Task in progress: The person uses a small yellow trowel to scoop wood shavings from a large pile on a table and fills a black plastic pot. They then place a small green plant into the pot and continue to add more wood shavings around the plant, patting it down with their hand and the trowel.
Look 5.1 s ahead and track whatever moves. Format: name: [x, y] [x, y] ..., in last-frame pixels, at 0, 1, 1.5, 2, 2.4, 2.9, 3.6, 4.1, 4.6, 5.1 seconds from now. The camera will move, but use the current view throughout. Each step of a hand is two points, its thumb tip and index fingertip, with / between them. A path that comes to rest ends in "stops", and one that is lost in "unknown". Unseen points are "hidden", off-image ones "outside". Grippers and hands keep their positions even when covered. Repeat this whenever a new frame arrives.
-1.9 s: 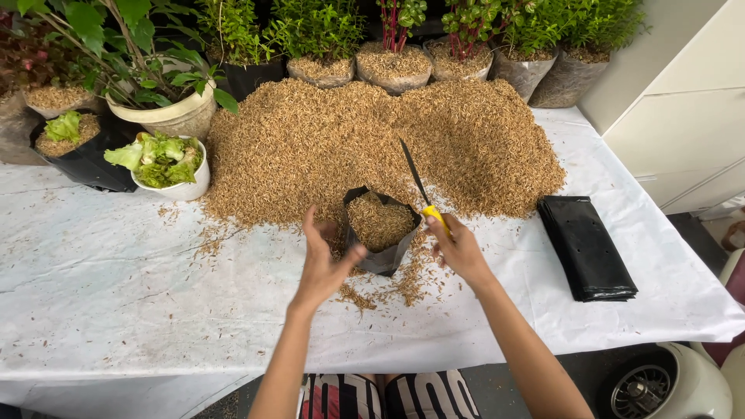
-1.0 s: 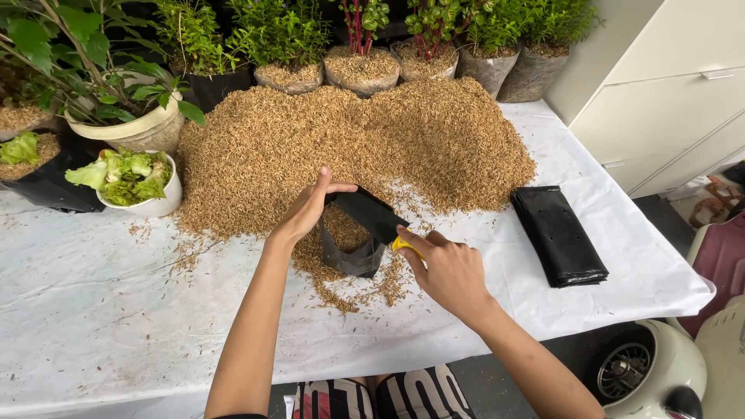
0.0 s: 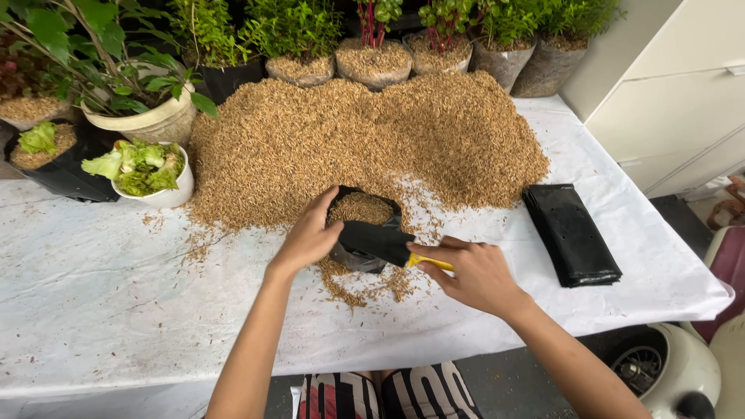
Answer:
yellow-handled trowel with black blade: [398, 251] [433, 232] [410, 190] [438, 190] [422, 214] [437, 208] [444, 211] [464, 241] [442, 230] [418, 182]
black plastic bag pot: [363, 229] [363, 241] [362, 234] [360, 240] [360, 250] [361, 247] [363, 241] stops
left hand: [342, 222]/[338, 189] [349, 274]/[352, 270] [399, 268]/[396, 256] [330, 254]/[333, 225] [340, 255]/[327, 223] [341, 257]/[329, 220] [408, 257]/[367, 228] [407, 288]/[383, 249] [366, 270]/[342, 244] [364, 265]/[340, 247]
right hand: [422, 264]/[405, 249] [448, 242]/[447, 231] [419, 200]/[422, 188] [459, 201]/[457, 189] [447, 223]/[441, 208] [465, 220]/[458, 208] [462, 230]/[463, 216] [479, 261]/[482, 246] [458, 241]/[458, 229] [427, 196]/[430, 182]

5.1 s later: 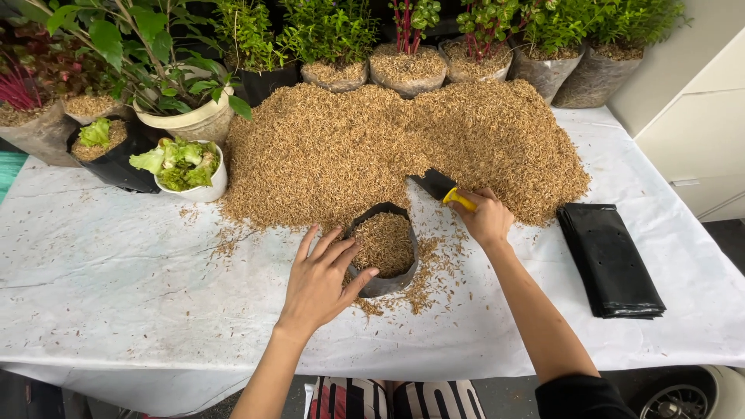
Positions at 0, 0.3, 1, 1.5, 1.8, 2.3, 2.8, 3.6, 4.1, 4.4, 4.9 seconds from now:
yellow-handled trowel with black blade: [445, 190] [458, 200] [439, 229] [461, 232] [461, 229] [483, 225] [505, 242] [499, 233] [503, 223] [477, 201] [480, 198]
left hand: [381, 272]/[360, 251] [382, 277]/[361, 250] [353, 248]/[352, 233] [342, 247]/[352, 230] [378, 262]/[363, 235] [432, 277]/[402, 234] [427, 317]/[405, 269] [380, 296]/[340, 224] [381, 292]/[344, 223] [394, 295]/[344, 227] [394, 283]/[370, 209]
right hand: [453, 204]/[457, 191] [471, 215]/[475, 199] [465, 245]/[460, 226] [491, 247]/[483, 232] [491, 245]/[483, 233] [506, 247]/[508, 231] [521, 266]/[526, 248] [512, 250]/[517, 237] [513, 243]/[522, 230] [481, 214]/[491, 206] [495, 218]/[501, 201]

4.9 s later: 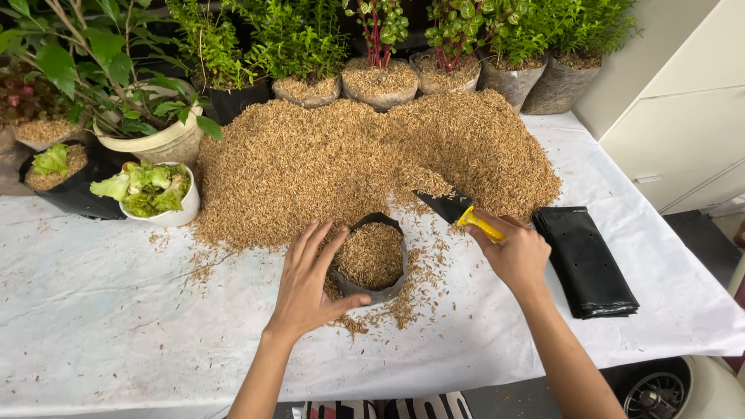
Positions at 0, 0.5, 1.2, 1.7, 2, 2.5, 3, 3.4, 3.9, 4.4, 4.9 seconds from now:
yellow-handled trowel with black blade: [458, 211] [436, 242] [455, 236] [459, 234] [468, 245] [444, 248] [404, 222] [399, 210] [424, 210] [434, 216] [432, 222]
left hand: [375, 305]/[348, 229] [332, 251]/[345, 232] [340, 253]/[347, 234] [386, 282]/[369, 242] [420, 285]/[384, 240] [405, 315]/[377, 268] [374, 299]/[349, 243] [370, 294]/[342, 251] [394, 284]/[357, 244] [410, 302]/[380, 252] [389, 307]/[362, 252]
right hand: [473, 230]/[477, 212] [461, 259]/[455, 241] [482, 255]/[476, 239] [483, 256]/[479, 240] [487, 270]/[489, 250] [462, 263]/[464, 251] [417, 231]/[417, 218] [408, 221]/[411, 209] [437, 224]/[437, 209] [452, 230]/[452, 214] [452, 236]/[450, 219]

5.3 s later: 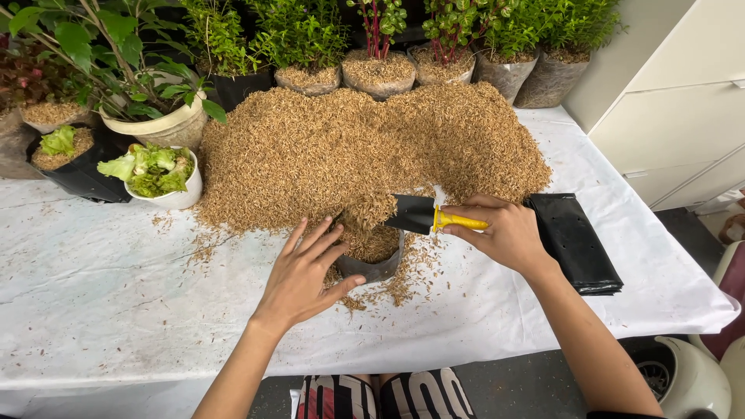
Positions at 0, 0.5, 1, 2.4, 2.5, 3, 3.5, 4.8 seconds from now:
yellow-handled trowel with black blade: [425, 216] [439, 210] [434, 201] [456, 238] [439, 243] [402, 262] [428, 249] [449, 242]
left hand: [369, 282]/[349, 250] [359, 272]/[343, 241] [379, 261]/[355, 223] [371, 260]/[348, 235] [366, 252]/[349, 217] [388, 278]/[327, 209] [388, 281]/[328, 215] [388, 262]/[381, 245]
right hand: [449, 225]/[443, 211] [464, 222]/[458, 210] [456, 213]/[453, 205] [473, 258]/[474, 240] [460, 259]/[457, 240] [428, 279]/[416, 262] [444, 272]/[447, 253] [467, 264]/[469, 246]

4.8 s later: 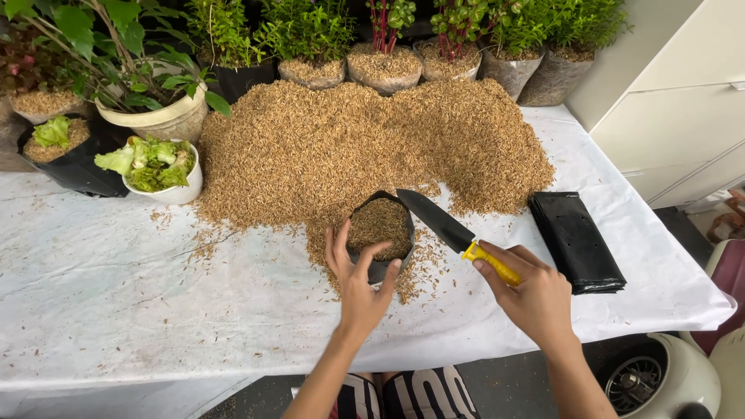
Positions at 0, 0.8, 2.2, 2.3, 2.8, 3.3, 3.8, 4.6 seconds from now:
yellow-handled trowel with black blade: [461, 241] [426, 244] [415, 247] [416, 249] [455, 244] [435, 269] [446, 257] [433, 243]
black plastic bag pot: [380, 235] [369, 245] [365, 243] [365, 243] [372, 241] [376, 248] stops
left hand: [399, 260]/[392, 243] [359, 267]/[363, 258] [395, 284]/[320, 217] [395, 284]/[319, 217] [397, 287]/[318, 235] [394, 295]/[325, 225] [394, 303]/[326, 233] [381, 292]/[339, 238]
right hand: [480, 263]/[481, 245] [447, 261]/[440, 244] [437, 268]/[431, 251] [438, 270]/[432, 253] [466, 266]/[471, 253] [453, 297]/[450, 274] [460, 283]/[453, 273] [444, 263]/[452, 252]

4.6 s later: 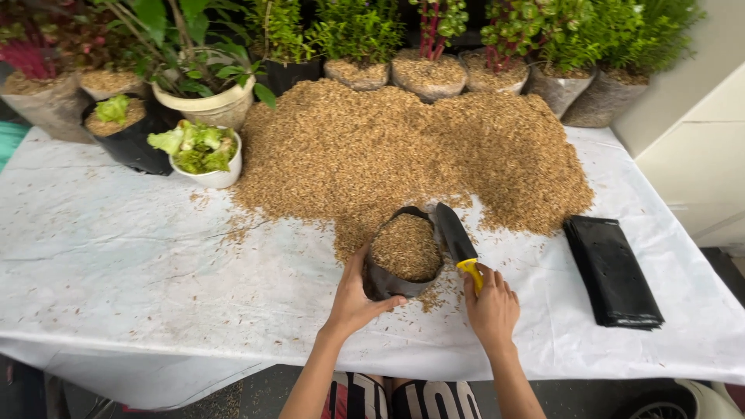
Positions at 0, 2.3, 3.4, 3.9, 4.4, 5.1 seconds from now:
yellow-handled trowel with black blade: [463, 255] hidden [476, 245] stops
small green lettuce seedling: hidden [252, 172] [378, 218] [409, 223] [410, 229] [411, 229]
left hand: [405, 297]/[368, 239] [259, 188]/[241, 171] [379, 234]/[373, 204] [419, 237]/[401, 207] [422, 305]/[390, 217] [391, 256]/[370, 209]

